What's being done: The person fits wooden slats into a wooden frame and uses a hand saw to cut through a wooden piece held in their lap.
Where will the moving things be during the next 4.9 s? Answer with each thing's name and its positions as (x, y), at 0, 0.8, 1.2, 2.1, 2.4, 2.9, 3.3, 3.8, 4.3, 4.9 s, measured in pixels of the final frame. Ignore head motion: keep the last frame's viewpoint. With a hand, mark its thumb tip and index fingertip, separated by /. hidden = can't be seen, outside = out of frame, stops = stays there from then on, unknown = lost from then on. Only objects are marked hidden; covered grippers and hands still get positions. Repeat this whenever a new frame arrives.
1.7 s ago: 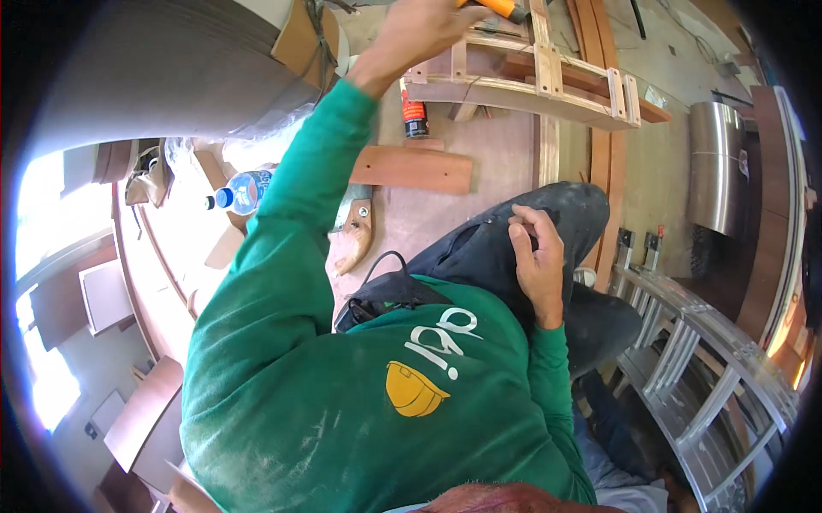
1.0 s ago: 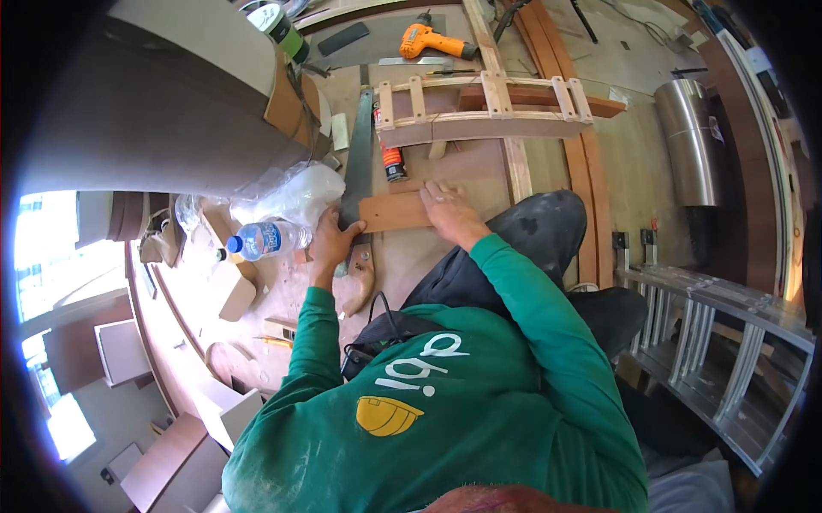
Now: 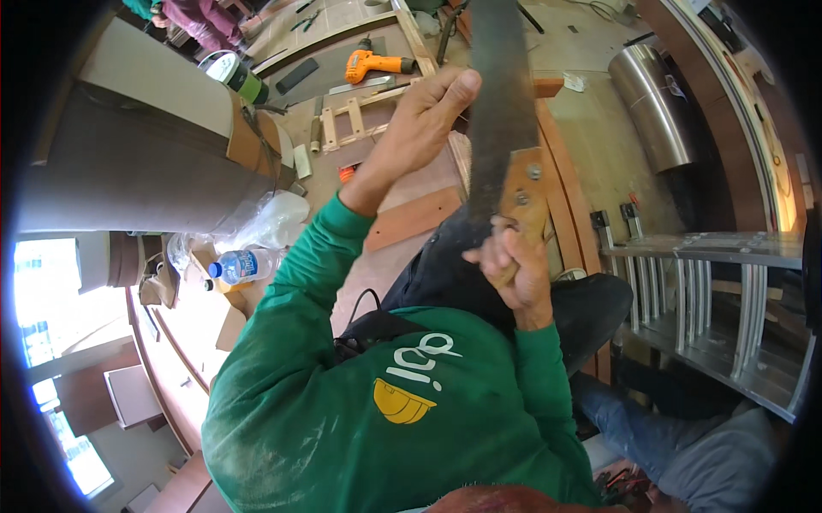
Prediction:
hand saw with wooden handle: (502, 115) (572, 166) (508, 146) (455, 140) (456, 154) (453, 153) (450, 152) (455, 194) (444, 178) (440, 169)
curved wooden frame with slats: (392, 113) (433, 118) (425, 103) (429, 99) (432, 98) (432, 99) (432, 96) (425, 105) (429, 102) (424, 97)
left hand: (472, 86)/(467, 90) (405, 119)/(384, 106) (415, 102)/(393, 94) (421, 99)/(399, 95) (426, 95)/(402, 100) (425, 94)/(404, 94) (421, 98)/(408, 94) (417, 101)/(397, 95) (404, 102)/(396, 92) (451, 40)/(444, 37)
right hand: (517, 236)/(494, 216) (559, 285)/(558, 273) (519, 256)/(524, 242) (479, 235)/(487, 233) (492, 252)/(498, 249) (492, 250)/(498, 247) (481, 249)/(490, 245) (470, 294)/(482, 287) (460, 270)/(473, 263) (447, 255)/(472, 227)

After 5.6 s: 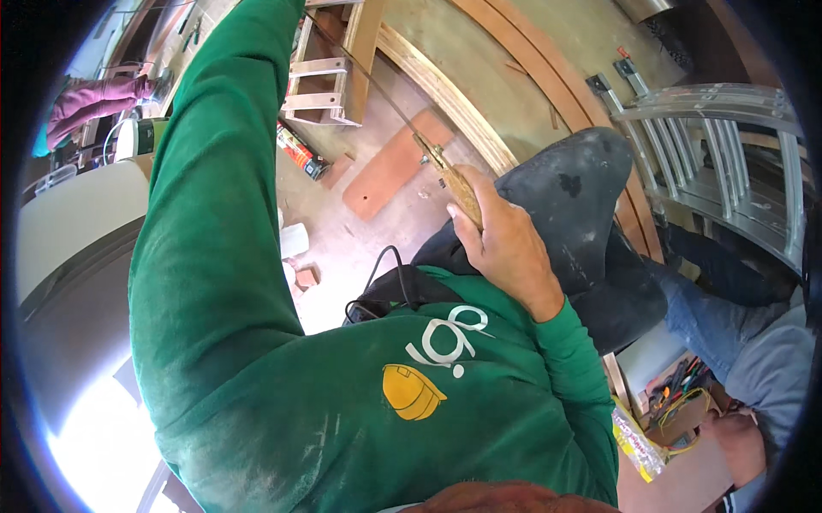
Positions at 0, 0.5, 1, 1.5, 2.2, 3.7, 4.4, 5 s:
hand saw with wooden handle: (398, 113) (413, 115) (384, 102) (379, 94) (400, 110) (395, 106) (368, 73) (372, 75)
curved wooden frame with slats: (337, 45) (348, 49) (326, 61) (332, 62) (341, 48) (349, 54) stops
right hand: (457, 214)/(463, 171) (467, 233)/(477, 185) (445, 204)/(454, 157) (433, 192)/(439, 148) (456, 210)/(463, 164) (448, 201)/(454, 154) (423, 153)/(427, 107) (417, 150)/(422, 110)

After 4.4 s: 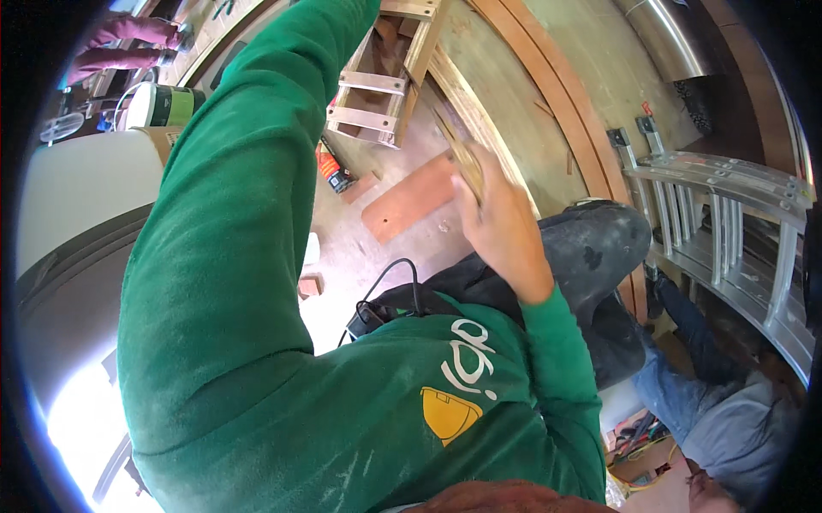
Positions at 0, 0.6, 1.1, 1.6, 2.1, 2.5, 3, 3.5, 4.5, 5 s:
hand saw with wooden handle: (425, 100) (430, 103) (461, 164) (464, 171) (460, 161) (423, 80) (430, 103) (457, 157) (455, 139) (414, 91)
curved wooden frame with slats: (385, 62) (388, 59) (385, 65) (388, 65) (393, 64) (404, 61) (400, 62) (397, 65) (404, 65) (393, 61)
right hand: (464, 195)/(476, 149) (460, 192)/(472, 152) (494, 266)/(508, 222) (506, 304)/(520, 262) (492, 264)/(507, 220) (447, 157)/(460, 123) (459, 188)/(472, 149) (487, 259)/(503, 218) (481, 234)/(493, 192) (449, 175)/(460, 135)

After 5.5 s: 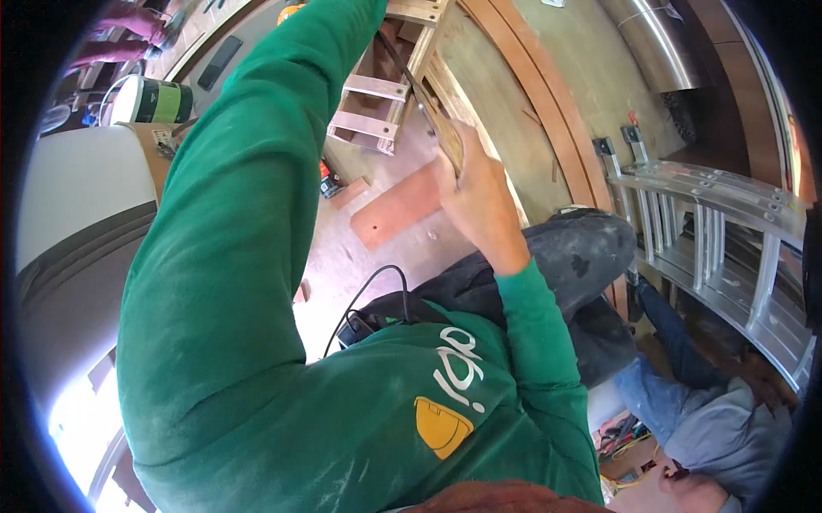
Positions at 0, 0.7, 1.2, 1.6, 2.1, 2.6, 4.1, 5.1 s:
hand saw with wooden handle: (414, 85) (394, 93) (414, 88) (451, 174) (454, 178) (436, 144) (423, 107) (454, 149)
curved wooden frame with slats: (392, 64) (369, 64) (384, 67) (374, 73) (375, 71) (377, 68) (373, 43) (371, 60)
right hand: (440, 174)/(450, 135) (441, 177)/(452, 144) (445, 177)/(456, 142) (491, 282)/(505, 240) (489, 278)/(502, 238) (463, 232)/(476, 195) (445, 181)/(461, 143) (480, 233)/(495, 197)

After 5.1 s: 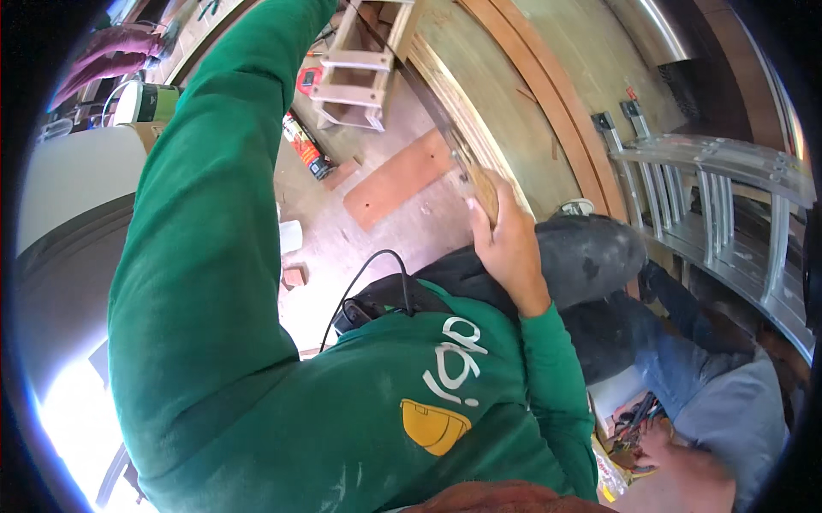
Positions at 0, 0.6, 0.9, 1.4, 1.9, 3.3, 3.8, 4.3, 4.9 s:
hand saw with wooden handle: (439, 118) (454, 158) (404, 87) (432, 84) (406, 89) (391, 78) (397, 97) (398, 98) (419, 143)
curved wooden frame with slats: (367, 46) (362, 48) (353, 40) (350, 39) (357, 32) (370, 25) (366, 27) (356, 23) (350, 39)
left hand: outside outside outside outside outside (320, 2)/outside (336, 10)/(322, 1) outside outside
right hand: (469, 201)/(483, 164) (490, 256)/(502, 214) (451, 183)/(467, 145) (469, 168)/(476, 134) (435, 165)/(447, 134) (427, 159)/(440, 129) (421, 171)/(433, 142) (419, 173)/(433, 143) (447, 237)/(463, 198)

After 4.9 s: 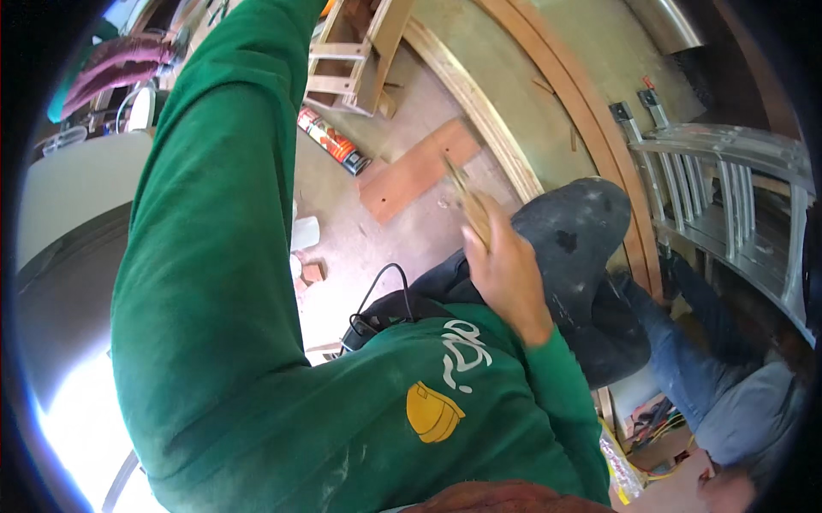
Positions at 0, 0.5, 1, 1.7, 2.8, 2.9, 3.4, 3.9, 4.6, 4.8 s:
hand saw with wooden handle: (430, 135) (413, 105) (403, 84) (423, 127) (417, 110) (440, 151) (440, 141) (421, 115) (445, 148) (400, 69)
right hand: (463, 229)/(478, 189) (443, 188)/(457, 154) (428, 153)/(443, 121) (461, 229)/(475, 190) (448, 196)/(463, 161) (475, 252)/(491, 210) (469, 235)/(484, 195) (451, 199)/(465, 163) (480, 244)/(490, 208) (431, 142)/(443, 118)

